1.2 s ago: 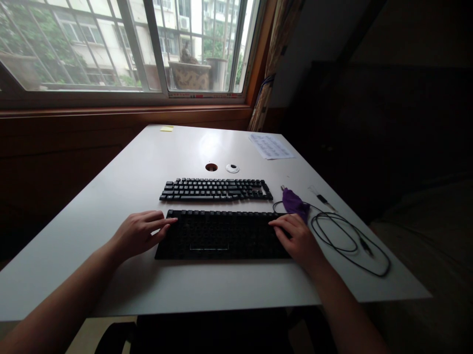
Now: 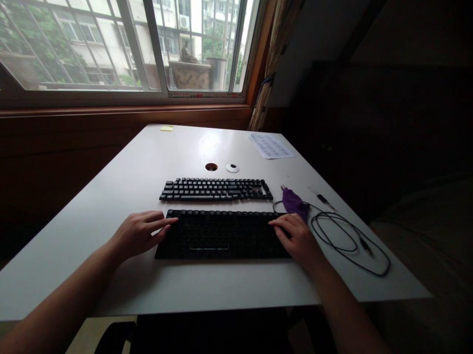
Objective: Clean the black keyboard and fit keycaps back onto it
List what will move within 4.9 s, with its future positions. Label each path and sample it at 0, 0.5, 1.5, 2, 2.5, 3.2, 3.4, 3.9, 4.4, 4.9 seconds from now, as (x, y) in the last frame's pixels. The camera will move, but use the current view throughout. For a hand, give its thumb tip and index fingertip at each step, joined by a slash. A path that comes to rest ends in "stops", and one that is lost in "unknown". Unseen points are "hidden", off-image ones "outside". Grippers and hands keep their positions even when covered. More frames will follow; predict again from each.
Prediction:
black keycap: (169, 183) (169, 183) hidden hidden hidden (170, 177) (170, 177) (170, 173) (184, 215) (183, 217)
left hand: (167, 226)/(178, 221) (164, 224)/(169, 225) (174, 184)/(177, 180) (176, 180)/(179, 178) (175, 184)/(178, 179) (167, 175)/(168, 173) (171, 175)/(170, 176) (174, 173)/(170, 175) (182, 218)/(183, 216) (181, 221)/(182, 218)

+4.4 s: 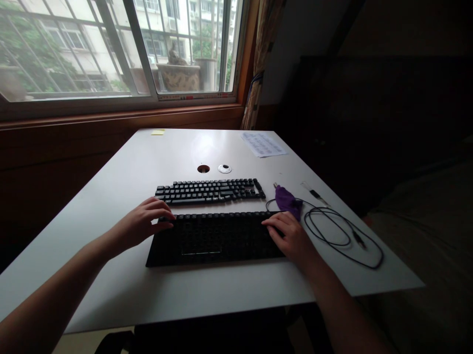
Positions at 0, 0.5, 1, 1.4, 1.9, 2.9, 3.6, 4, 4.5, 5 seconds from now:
left hand: (172, 224)/(174, 221) (172, 227)/(173, 223) (172, 226)/(175, 223) (171, 228)/(176, 222) (171, 226)/(174, 221) (171, 228)/(177, 224) (169, 239)/(176, 224) (174, 241)/(180, 225) (170, 231)/(173, 224) (176, 226)/(175, 222)

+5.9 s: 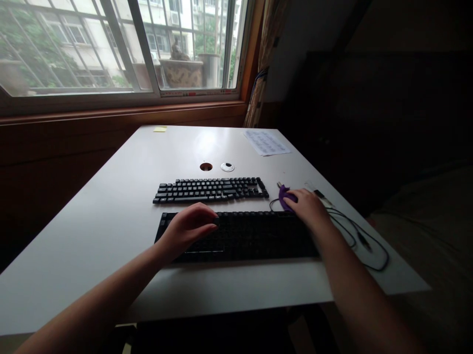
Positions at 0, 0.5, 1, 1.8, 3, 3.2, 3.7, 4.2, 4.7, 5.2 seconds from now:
purple cloth: (287, 198) (299, 197) (216, 229) (222, 234) (220, 236) (220, 236) (219, 236) (219, 236) (223, 240) (223, 242)
black keycap: (217, 221) (213, 221) (210, 222) (208, 221) (212, 225) (210, 226) (210, 227) (208, 219) (181, 213) (178, 223)
left hand: (216, 227)/(216, 220) (212, 227)/(212, 219) (212, 230)/(210, 223) (209, 227)/(205, 222) (212, 231)/(209, 222) (211, 232)/(206, 224) (212, 234)/(206, 225) (205, 225)/(208, 215) (177, 218)/(179, 210) (176, 225)/(178, 220)
right hand: (287, 198)/(287, 194) (304, 191)/(303, 189) (223, 228)/(214, 219) (230, 231)/(223, 227) (225, 238)/(214, 227) (225, 237)/(214, 227) (226, 239)/(214, 228) (226, 237)/(215, 226) stops

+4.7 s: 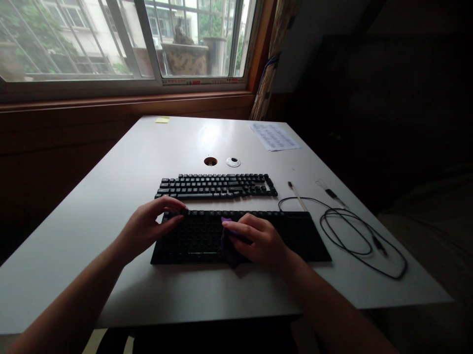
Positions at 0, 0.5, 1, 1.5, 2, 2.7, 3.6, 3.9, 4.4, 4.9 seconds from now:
black keycap: (185, 212) (181, 221) stops
left hand: (181, 218)/(183, 209) (179, 224)/(181, 219) (178, 223)/(178, 218) (178, 223)/(179, 218) (178, 223)/(179, 218) (177, 224)/(180, 219) (170, 224)/(179, 220) (174, 227)/(179, 225) (177, 225)/(173, 230) (178, 224)/(172, 231)

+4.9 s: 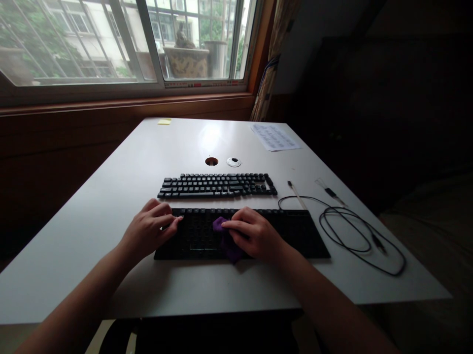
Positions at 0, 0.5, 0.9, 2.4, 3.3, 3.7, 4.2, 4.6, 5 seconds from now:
left hand: (179, 222)/(174, 228) (179, 223)/(173, 230) (175, 220)/(180, 219) (169, 221)/(171, 223) (173, 222)/(180, 220) (167, 210)/(174, 207) (176, 181)/(178, 176) (181, 178)/(182, 176) (174, 171)/(176, 171)

